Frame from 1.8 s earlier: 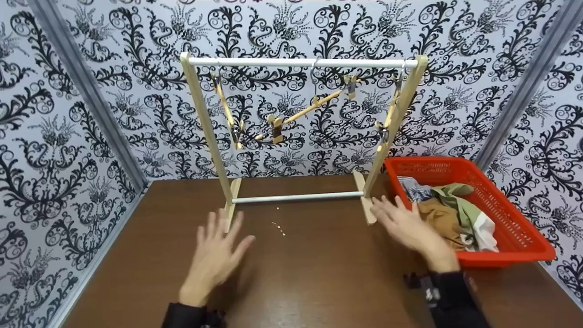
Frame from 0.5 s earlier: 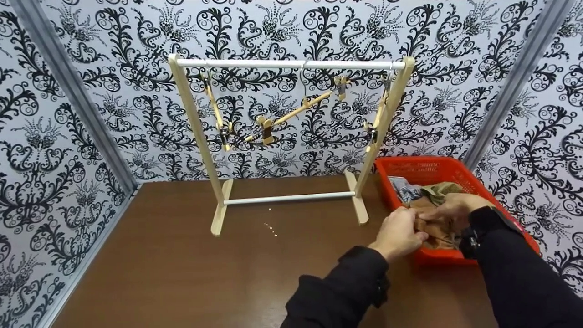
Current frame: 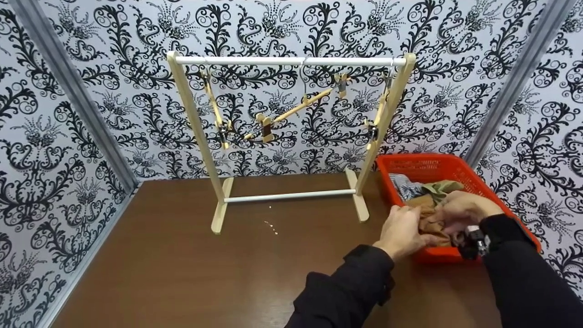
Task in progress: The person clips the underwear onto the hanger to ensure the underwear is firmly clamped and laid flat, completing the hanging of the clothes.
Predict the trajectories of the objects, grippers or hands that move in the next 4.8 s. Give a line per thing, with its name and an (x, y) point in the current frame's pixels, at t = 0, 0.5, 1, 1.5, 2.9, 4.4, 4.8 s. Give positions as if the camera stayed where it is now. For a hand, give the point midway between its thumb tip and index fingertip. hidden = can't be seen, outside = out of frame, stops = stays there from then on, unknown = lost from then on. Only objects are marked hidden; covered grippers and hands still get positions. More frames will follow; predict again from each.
brown boxer briefs with cream waistband: (431, 223) (421, 188) (366, 190) (306, 204) (286, 235) (335, 237) (320, 236)
left hand: (432, 227) (420, 186) (362, 177) (298, 188) (264, 223) (274, 243) (255, 214)
right hand: (435, 224) (423, 182) (382, 189) (333, 215) (327, 220) (367, 197) (379, 195)

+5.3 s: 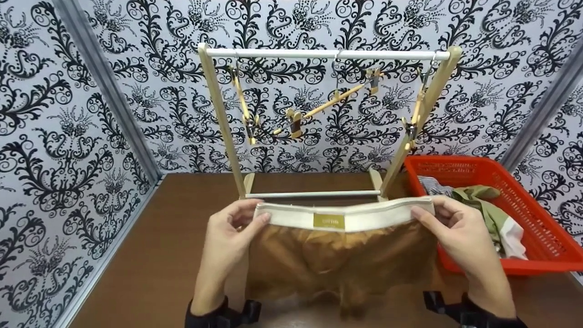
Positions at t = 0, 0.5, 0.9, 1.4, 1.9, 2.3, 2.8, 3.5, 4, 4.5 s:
brown boxer briefs with cream waistband: (341, 255) (335, 272) (331, 271) (327, 271) (328, 271) (326, 274) (328, 277) (326, 272) (326, 269) (322, 264)
left hand: (268, 212) (277, 228) (272, 229) (270, 229) (272, 229) (272, 224) (298, 255) (307, 271) stops
right hand: (414, 210) (399, 232) (386, 230) (379, 232) (380, 234) (380, 228) (358, 258) (354, 264) (353, 268) (349, 264)

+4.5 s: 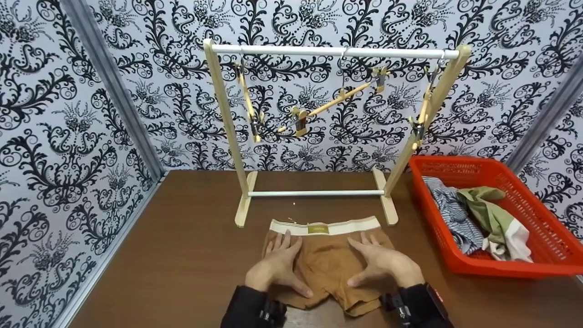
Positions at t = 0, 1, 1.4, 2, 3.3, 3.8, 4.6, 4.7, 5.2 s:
brown boxer briefs with cream waistband: (326, 263) (333, 262) (343, 273) stops
left hand: (308, 268) (304, 265) (305, 266) (306, 263) (243, 107) (243, 93) (250, 87) (249, 86) (253, 90)
right hand: (352, 264) (351, 264) (350, 264) (354, 264) (269, 151) (264, 137) (261, 128) (261, 127) (264, 142)

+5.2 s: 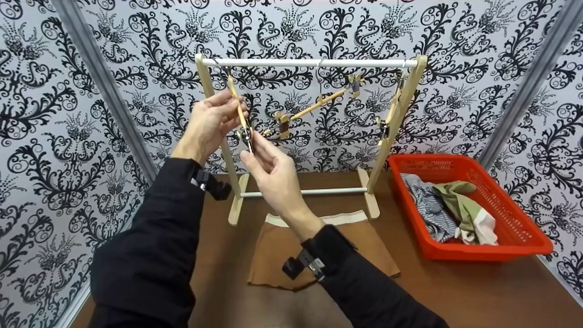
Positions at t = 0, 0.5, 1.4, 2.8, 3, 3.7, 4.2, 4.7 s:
wooden clip hanger: (241, 114) (251, 131) (279, 177) (324, 195) (324, 195) (320, 193) (319, 203) (320, 204)
left hand: (240, 98) (249, 120) (279, 177) (274, 190) (275, 193) (271, 193) (279, 208) (282, 211)
right hand: (250, 143) (273, 164) (332, 192) (374, 193) (380, 191) (368, 198) (359, 203) (359, 208)

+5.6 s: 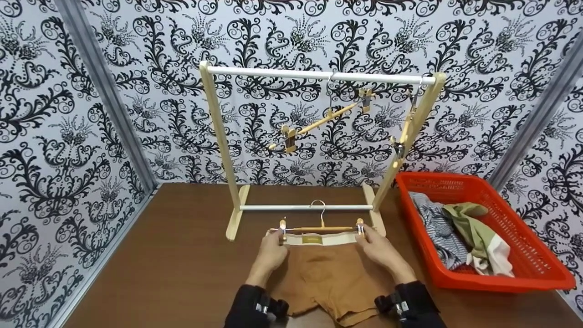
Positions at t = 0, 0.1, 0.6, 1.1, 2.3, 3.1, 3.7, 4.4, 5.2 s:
brown boxer briefs with cream waistband: (324, 272) (324, 272) (324, 272) (324, 272) (324, 272) (304, 271) stops
left hand: (289, 244) (288, 248) (288, 244) (272, 233) (271, 237) (273, 235) stops
right hand: (361, 233) (360, 233) (357, 236) (333, 226) (290, 234) (279, 228) (280, 226) (277, 225) (281, 221)

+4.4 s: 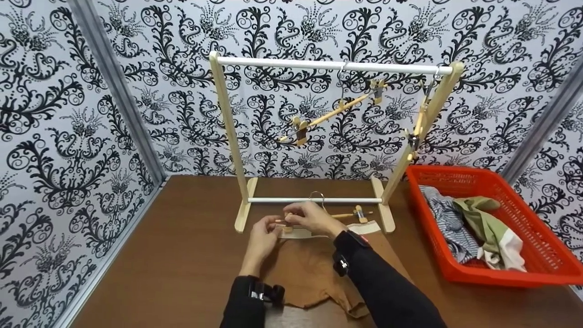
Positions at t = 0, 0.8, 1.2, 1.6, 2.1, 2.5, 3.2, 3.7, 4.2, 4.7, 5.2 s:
brown boxer briefs with cream waistband: (313, 262) (312, 264) (311, 263) (312, 262) (314, 264) (314, 264) (328, 266) (336, 266) (349, 269) (357, 264) (357, 262)
wooden clip hanger: (332, 217) (333, 217) (335, 215) (334, 216) (333, 216) (333, 217) (326, 218) (327, 219) (321, 219) stops
left hand: (282, 226) (283, 225) (284, 224) (284, 221) (283, 221) (283, 221) (283, 223) (297, 220) (349, 232) (357, 221) (356, 219)
right hand: (286, 217) (290, 214) (291, 210) (291, 212) (289, 213) (291, 211) (349, 204) (377, 221) (376, 228) stops

